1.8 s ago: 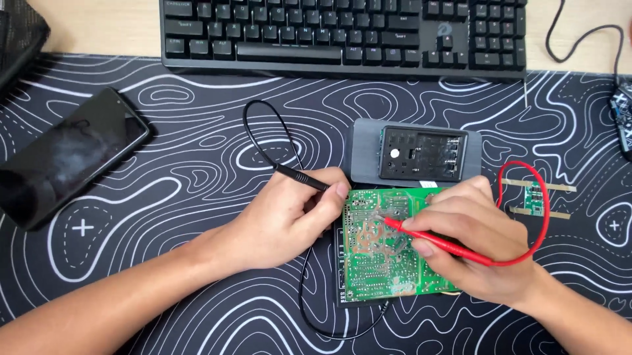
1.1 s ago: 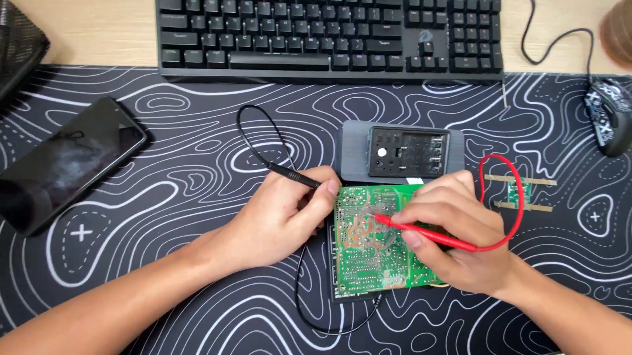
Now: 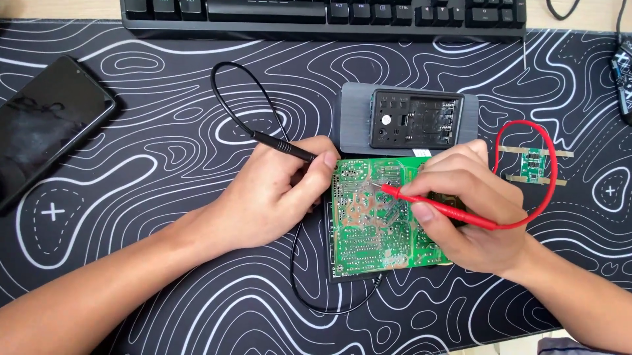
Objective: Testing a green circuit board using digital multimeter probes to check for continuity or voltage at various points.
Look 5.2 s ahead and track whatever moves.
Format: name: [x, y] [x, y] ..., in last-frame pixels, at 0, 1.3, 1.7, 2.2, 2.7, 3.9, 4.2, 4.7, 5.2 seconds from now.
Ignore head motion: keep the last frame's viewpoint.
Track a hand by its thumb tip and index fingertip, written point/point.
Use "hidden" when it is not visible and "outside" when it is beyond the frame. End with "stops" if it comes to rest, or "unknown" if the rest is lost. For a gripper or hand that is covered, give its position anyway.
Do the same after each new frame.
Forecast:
red multimeter probe: [438, 207] [441, 210] [445, 212] [447, 213] [456, 212] [456, 212] [455, 212] [444, 203] [446, 206]
right hand: [416, 201]/[408, 192] [418, 202]/[409, 195] [421, 203]/[414, 197] [423, 204]/[416, 198] [432, 204]/[422, 200] [433, 203]/[421, 202] [431, 203]/[421, 201] [423, 199]/[412, 191] [423, 199]/[415, 194]

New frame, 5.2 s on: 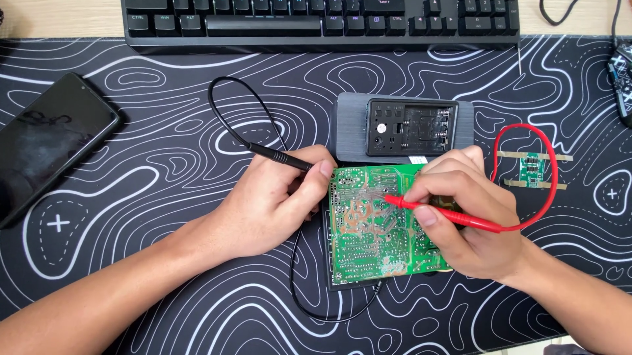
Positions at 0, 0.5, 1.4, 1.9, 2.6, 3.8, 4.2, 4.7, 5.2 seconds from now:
right hand: [419, 206]/[412, 202] [427, 210]/[417, 206] [418, 212]/[411, 207] [407, 206]/[402, 197] [417, 213]/[411, 210] [411, 206]/[405, 201] [414, 211]/[409, 205] [416, 210]/[408, 206] [409, 208]/[402, 200]

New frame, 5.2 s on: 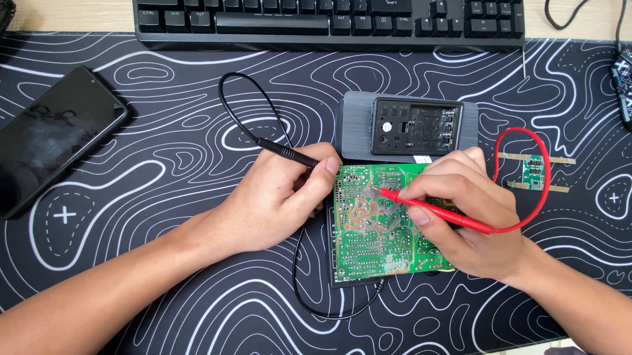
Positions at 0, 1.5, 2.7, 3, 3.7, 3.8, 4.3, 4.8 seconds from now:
red multimeter probe: [436, 210] [445, 212] [428, 217] [432, 214] [438, 208] [435, 211] [437, 207] [450, 213]
right hand: [413, 206]/[406, 199] [423, 208]/[417, 203] [408, 219]/[401, 210] [412, 216]/[405, 209] [415, 205]/[408, 198] [415, 211]/[407, 203] [415, 204]/[408, 197] [429, 206]/[421, 203]

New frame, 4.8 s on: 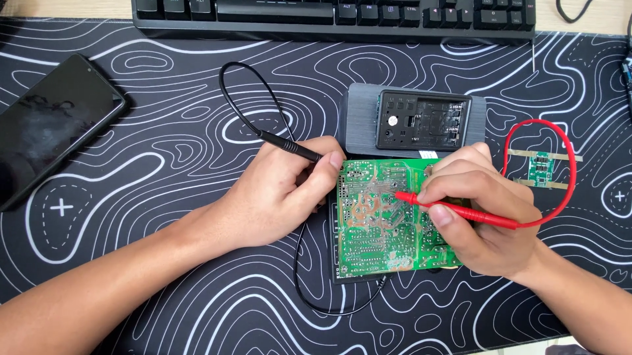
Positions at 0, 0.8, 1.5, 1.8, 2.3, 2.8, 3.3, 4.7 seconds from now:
right hand: [435, 203]/[426, 200] [427, 199]/[420, 192] [426, 200]/[417, 195] [431, 205]/[421, 202] [431, 210]/[423, 208] [425, 214]/[415, 210] stops

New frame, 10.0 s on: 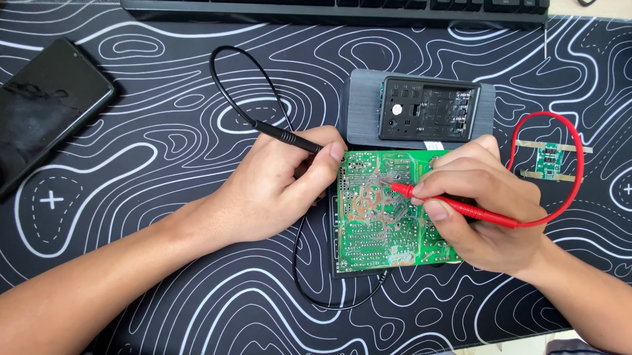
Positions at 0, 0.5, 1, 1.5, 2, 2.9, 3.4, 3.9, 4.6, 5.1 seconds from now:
red multimeter probe: [454, 205] [453, 199] [463, 193] [464, 192] [472, 185] [484, 181] [480, 189] [477, 193] [454, 139] [454, 157]
right hand: [429, 200]/[419, 192] [431, 193]/[421, 187] [438, 192]/[428, 180] [443, 195]/[431, 179] [448, 189]/[435, 174] [461, 178]/[448, 170] [454, 192]/[444, 177] [447, 194]/[439, 181] [416, 155]/[424, 163] [424, 186]/[417, 169]

